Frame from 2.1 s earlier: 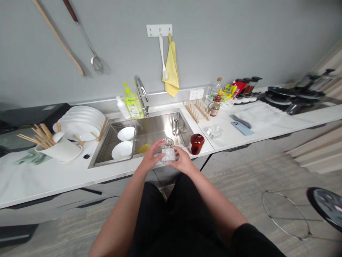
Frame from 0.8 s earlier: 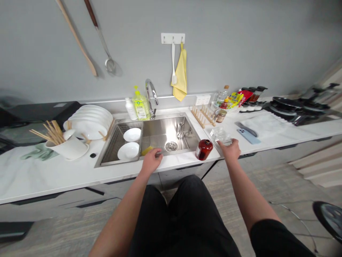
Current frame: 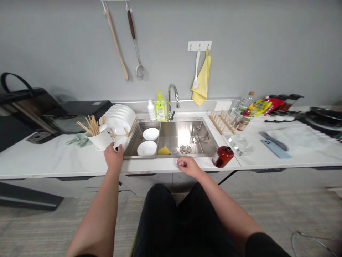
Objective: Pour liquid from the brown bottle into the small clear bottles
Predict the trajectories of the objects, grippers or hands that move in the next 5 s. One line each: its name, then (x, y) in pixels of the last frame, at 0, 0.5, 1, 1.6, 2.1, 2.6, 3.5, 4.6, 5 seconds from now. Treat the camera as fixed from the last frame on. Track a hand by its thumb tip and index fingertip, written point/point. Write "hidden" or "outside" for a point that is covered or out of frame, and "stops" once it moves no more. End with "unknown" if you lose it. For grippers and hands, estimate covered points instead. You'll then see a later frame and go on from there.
brown bottle: (223, 157) (223, 157) (224, 156) (197, 190) (195, 200) (197, 202) (200, 199) (214, 182) (271, 159)
black bottle cap: (116, 148) (117, 148) (121, 157) (185, 184) (188, 197) (189, 200) (198, 196) (213, 171) (284, 151)
left hand: (121, 145)/(116, 142) (120, 148)/(117, 144) (128, 154)/(123, 152) (184, 184)/(180, 182) (187, 197)/(184, 193) (187, 197)/(189, 187) (190, 190)/(186, 173) (181, 177)/(179, 163) (153, 154)/(152, 151)
right hand: (177, 166)/(179, 167) (188, 169)/(190, 170) (217, 163)/(237, 150) (194, 201)/(197, 177) (191, 212)/(193, 186) (193, 211)/(197, 186) (193, 211)/(198, 183) (204, 190)/(215, 169) (257, 160)/(272, 155)

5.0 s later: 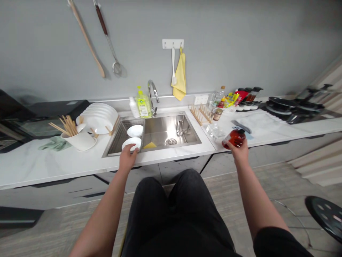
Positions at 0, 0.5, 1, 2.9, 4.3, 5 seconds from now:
brown bottle: (234, 139) (232, 134) (232, 134) (177, 172) (170, 181) (189, 157)
black bottle cap: (242, 131) (237, 127) (238, 127) (177, 163) (163, 175) (132, 158)
left hand: (137, 148)/(136, 146) (139, 149)/(137, 145) (139, 148)/(136, 145) (159, 159)/(162, 152) (170, 173)/(170, 169) (136, 155)/(136, 154)
right hand: (225, 142)/(237, 137) (228, 139)/(241, 135) (182, 144)/(182, 143) (174, 181)/(181, 160) (168, 191)/(166, 168) (183, 165)/(192, 147)

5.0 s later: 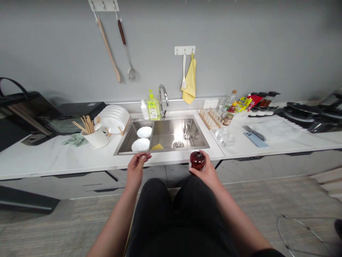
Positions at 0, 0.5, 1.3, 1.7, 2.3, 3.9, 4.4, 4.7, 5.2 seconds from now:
small clear square bottle: (223, 139) hidden hidden hidden hidden (214, 176) (183, 176) (178, 178) (178, 178)
brown bottle: (197, 161) (219, 142) stops
black bottle cap: (143, 157) hidden hidden (107, 151) (110, 149) stops
white pump cap with tube: hidden hidden hidden hidden hidden (218, 170) (180, 170) (178, 171) (175, 174)
left hand: (145, 155)/(146, 154) (140, 146)/(138, 146) (134, 148)/(134, 146) (113, 150)/(108, 153) (113, 150)/(107, 147) (161, 158)/(162, 156) (181, 175)/(181, 163) (181, 176)/(177, 166) (183, 181)/(178, 163)
right hand: (190, 168)/(200, 151) (212, 145)/(224, 137) (196, 162)/(196, 163) (184, 152)/(185, 152) (196, 152)/(197, 155) (214, 182)/(219, 169) (180, 186)/(182, 167) (176, 185)/(178, 167) (175, 189)/(176, 170)

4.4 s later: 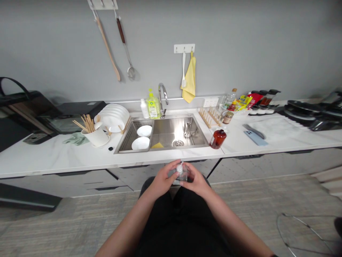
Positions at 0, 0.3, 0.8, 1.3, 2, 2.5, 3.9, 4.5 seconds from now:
small clear square bottle: (182, 173) (177, 175) (177, 175) (175, 178) (175, 175) (176, 175) (177, 174) (175, 173)
white pump cap with tube: (180, 168) (177, 169) (174, 172) (173, 173) (175, 169) (174, 171) (168, 162) (154, 170)
left hand: (180, 173)/(180, 161) (180, 174)/(176, 163) (182, 179)/(177, 160) (177, 178)/(177, 162) (178, 174)/(175, 163) (180, 181)/(177, 158) (170, 165)/(166, 154) (159, 171)/(155, 162)
right hand: (180, 183)/(181, 165) (175, 183)/(178, 165) (174, 186)/(176, 168) (172, 188)/(174, 168) (173, 185)/(176, 166) (174, 185)/(176, 167) (175, 184)/(178, 167) (173, 182)/(175, 165)

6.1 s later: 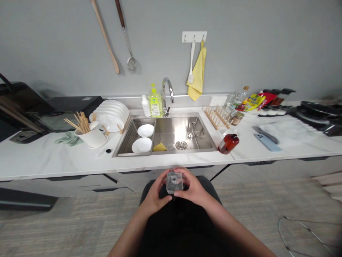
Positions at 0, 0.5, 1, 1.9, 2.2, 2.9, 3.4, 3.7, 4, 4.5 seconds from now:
small clear square bottle: (174, 183) (175, 183) (165, 177) (161, 139) (166, 131) stops
brown bottle: (228, 143) (228, 143) (229, 144) (191, 134) (183, 135) (180, 133) stops
left hand: (173, 197)/(169, 171) (177, 196)/(171, 174) (167, 186)/(159, 170) (163, 145)/(158, 133) (167, 136)/(164, 128) (166, 132)/(163, 125) stops
right hand: (174, 194)/(174, 172) (175, 200)/(175, 171) (222, 150)/(244, 144) (187, 140)/(191, 128) (179, 138)/(182, 128) (177, 138)/(180, 128) stops

